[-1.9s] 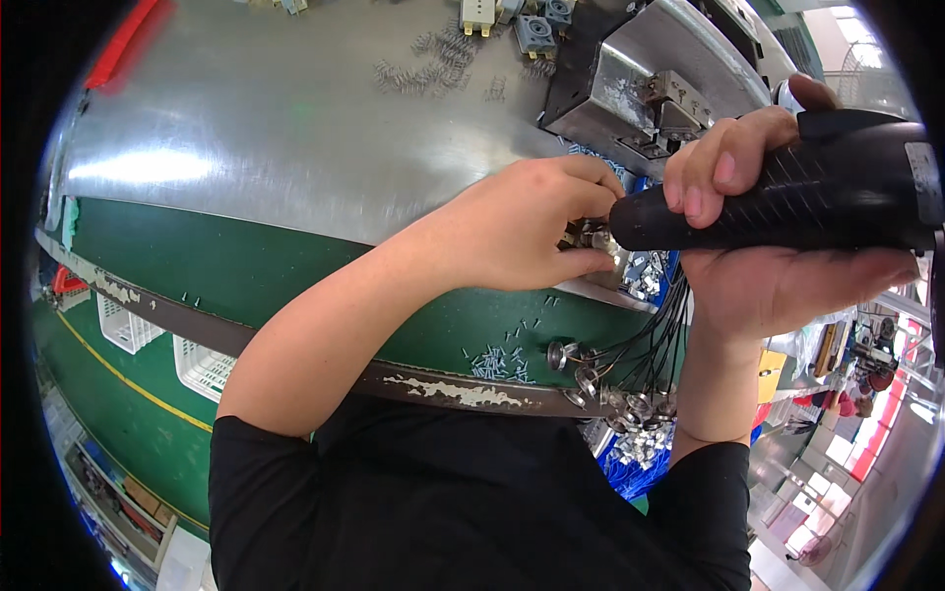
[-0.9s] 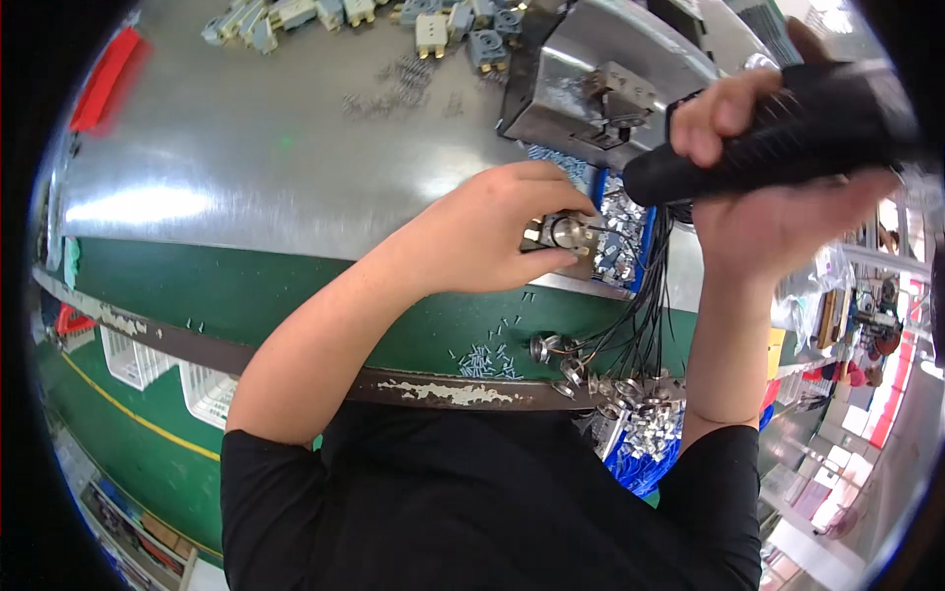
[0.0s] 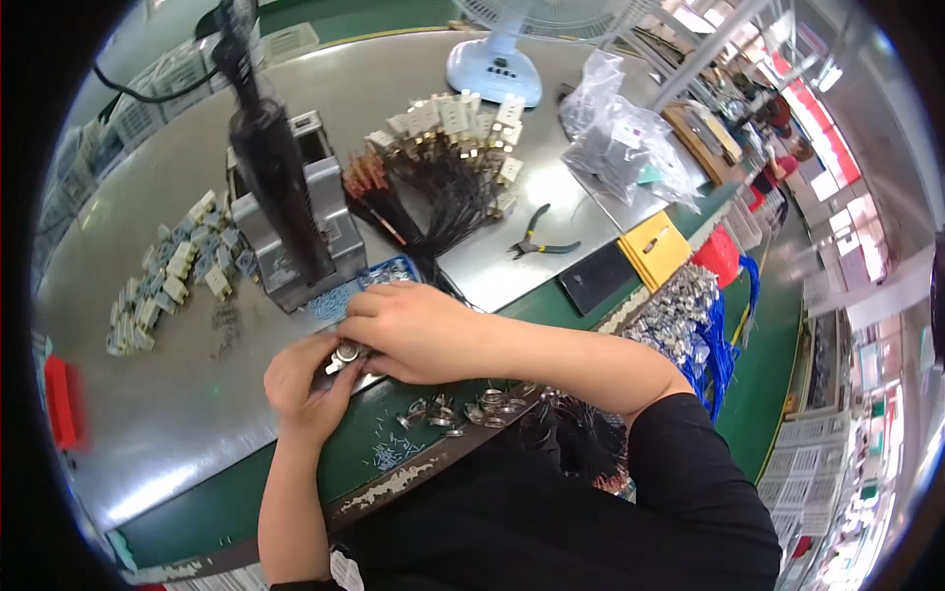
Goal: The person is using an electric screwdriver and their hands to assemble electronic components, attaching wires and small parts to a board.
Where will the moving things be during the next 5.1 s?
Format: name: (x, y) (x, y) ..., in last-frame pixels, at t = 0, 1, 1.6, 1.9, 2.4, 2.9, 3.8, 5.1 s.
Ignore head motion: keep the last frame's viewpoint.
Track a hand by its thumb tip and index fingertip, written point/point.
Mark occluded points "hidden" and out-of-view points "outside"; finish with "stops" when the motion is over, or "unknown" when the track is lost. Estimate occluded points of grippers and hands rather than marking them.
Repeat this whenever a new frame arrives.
thermostat switch with attached capsule and wire: (345, 356) (495, 141) (509, 142) stops
round metal capsule on black wire: hidden (565, 341) (565, 341) (562, 281) (552, 169) (337, 369) (351, 355) (368, 357)
left hand: (359, 363)/(337, 342) (399, 393)/(372, 364) (413, 404)/(395, 385) (420, 404)/(404, 387) (401, 389)/(387, 370) (363, 372)/(345, 345) (346, 355)/(354, 332) (366, 361)/(374, 342)
right hand: (371, 368)/(349, 332) (466, 159)/(476, 138) (472, 252)/(489, 247) (469, 293)/(479, 286) (517, 209)/(474, 213) (373, 331)/(369, 319) (373, 339)/(360, 334) (356, 345)/(364, 338)

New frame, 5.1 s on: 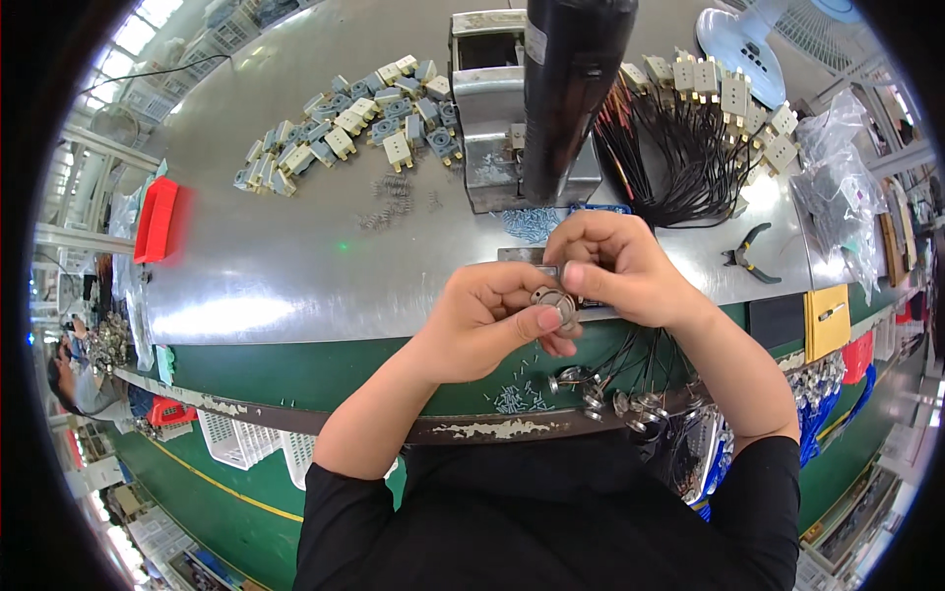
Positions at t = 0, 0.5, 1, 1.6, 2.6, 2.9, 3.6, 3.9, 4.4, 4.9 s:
round metal capsule on black wire: (554, 307) (540, 278) (545, 233) (598, 266) (662, 208) (669, 211) (703, 217) (685, 236) (609, 271) (623, 244)
grey and cream switch housing: (397, 149) (397, 149) (397, 149) (399, 143) (472, 259) (517, 272) (536, 279) stops
left hand: (552, 312)/(564, 293) (516, 266)/(548, 267) (559, 238)/(562, 224) (407, 140)/(378, 126) (463, 292)/(455, 207) (509, 302)/(520, 254) (438, 234)/(436, 211) (439, 220)/(432, 206) (497, 253)/(506, 242) (536, 282)/(542, 260)
right hand: (552, 294)/(558, 285) (586, 280)/(546, 258) (602, 270)/(563, 214) (617, 290)/(620, 268) (630, 245)/(632, 237) (635, 246)/(636, 239) (639, 249)/(635, 246) (641, 257)/(634, 257) (623, 304)/(618, 297) (641, 257)/(627, 274)

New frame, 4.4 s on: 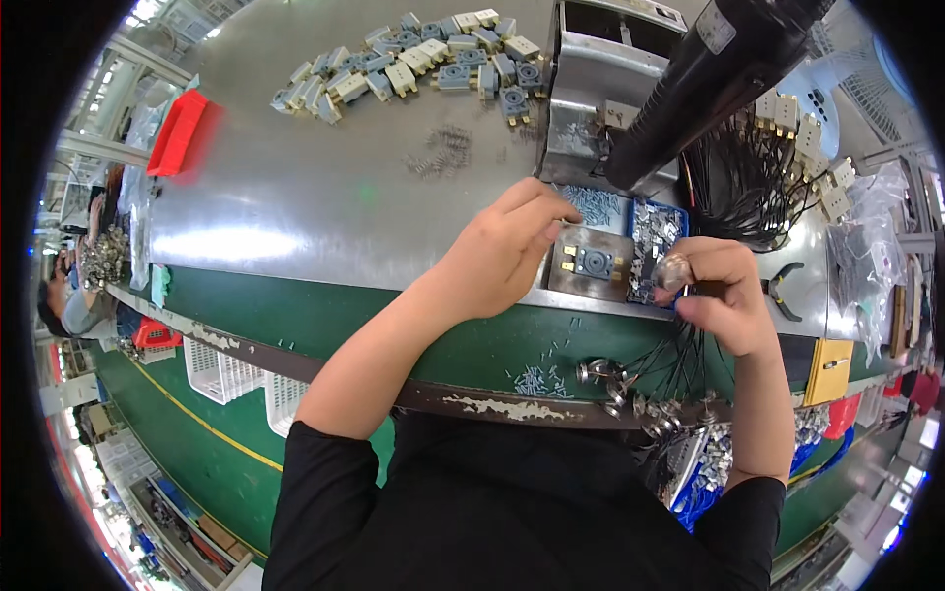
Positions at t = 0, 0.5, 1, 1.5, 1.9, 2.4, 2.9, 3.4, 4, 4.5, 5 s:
round metal capsule on black wire: (673, 273) (696, 250) (679, 241) (616, 243) (599, 264) (595, 266) (595, 267) (596, 260) (597, 261) (597, 264) (598, 268)
left hand: (558, 228)/(570, 220) (589, 267)/(601, 246) (595, 275)/(597, 255) (594, 284)/(594, 247) (596, 274)/(606, 238) (592, 286)/(605, 252) (589, 285)/(606, 253) (592, 281)/(607, 250) (596, 282)/(607, 240) (594, 284)/(612, 254) (590, 284)/(611, 257)
right hand: (679, 309)/(671, 301) (709, 267)/(684, 280) (692, 265)/(673, 254) (654, 262)/(647, 250) (642, 273)/(636, 262) (639, 282)/(631, 268) (650, 269)/(626, 252) (651, 242)/(632, 220) (625, 255)/(626, 229) (697, 209)/(740, 160) (818, 63)/(672, 4)

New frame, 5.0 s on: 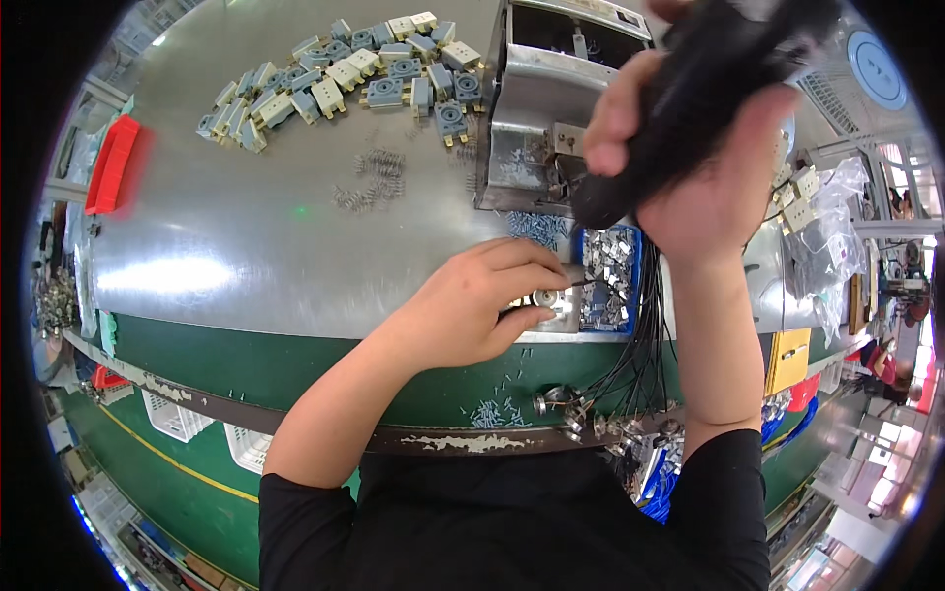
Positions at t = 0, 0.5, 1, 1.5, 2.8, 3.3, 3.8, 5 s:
black electric screwdriver: (694, 103) (718, 73) (712, 69) (717, 229) (743, 215) (744, 82) (729, 67) (621, 217)
right hand: (820, 98)/(647, 10) (840, 71)/outside (845, 100)/outside (876, 369)/(702, 72) (893, 333)/(765, 46) (828, 116)/(802, 19) (872, 140)/outside (810, 262)/(598, 72)

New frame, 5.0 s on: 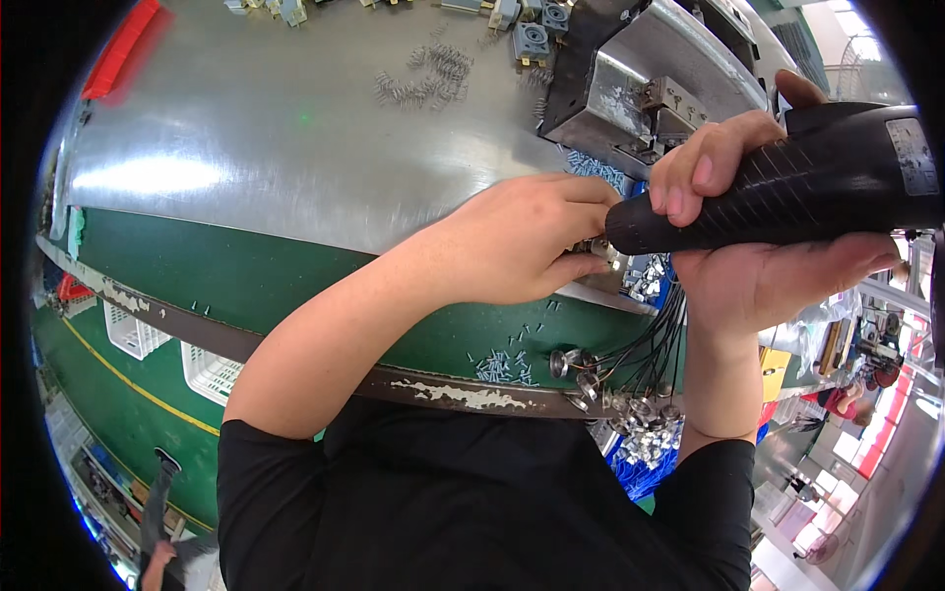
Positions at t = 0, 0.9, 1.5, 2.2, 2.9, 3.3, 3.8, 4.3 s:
black electric screwdriver: (783, 185) (764, 240) (843, 159) (841, 133) stops
round metal capsule on black wire: (596, 245) (603, 266) (607, 280) (601, 275) hidden hidden hidden hidden
grey and cream switch housing: (586, 247) (583, 245) (599, 282) (587, 276) (841, 206) (830, 190) stops
round metal capsule on black wire: hidden hidden hidden hidden (697, 399) (697, 399) (697, 349) (690, 277)
left hand: (594, 264)/(598, 237) (591, 264)/(606, 237) (595, 293)/(625, 270) (590, 289)/(610, 266) (587, 299)/(593, 240) (583, 312)/(586, 272) (591, 347)/(595, 317) (595, 345)/(627, 275)
right hand: (914, 278)/(742, 52) (878, 410)/(777, 75) (882, 186)/(801, 64) (613, 300)/(626, 262) (822, 172)/(830, 193) (789, 209)/(804, 222) (697, 268)/(694, 281) (719, 304)/(694, 253)

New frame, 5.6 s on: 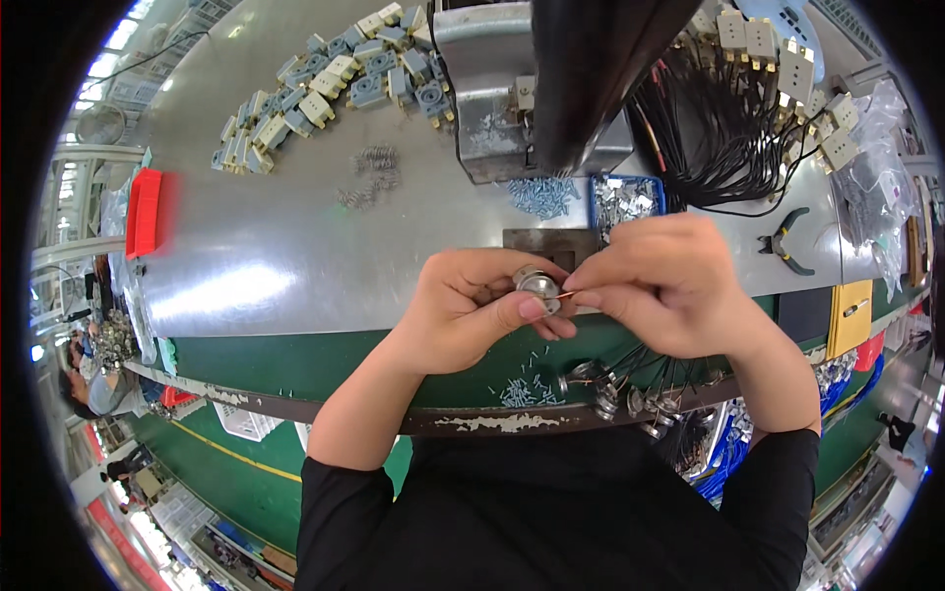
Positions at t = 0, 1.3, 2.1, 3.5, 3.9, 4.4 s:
round metal capsule on black wire: (537, 293) (531, 300) (513, 294) (609, 289) (595, 285) (600, 266)
grey and cream switch housing: hidden hidden hidden (255, 165) (286, 216) (375, 233)
left hand: (541, 302)/(559, 268) (538, 308)/(523, 295) (517, 294)/(541, 298) (286, 187)/(263, 172) (294, 220)/(276, 199) (339, 231)/(365, 191)
right hand: (582, 301)/(576, 282) (562, 305)/(572, 295) (563, 291)/(546, 267) (654, 271)/(647, 263) (659, 276)/(652, 266) (641, 252)/(641, 236)

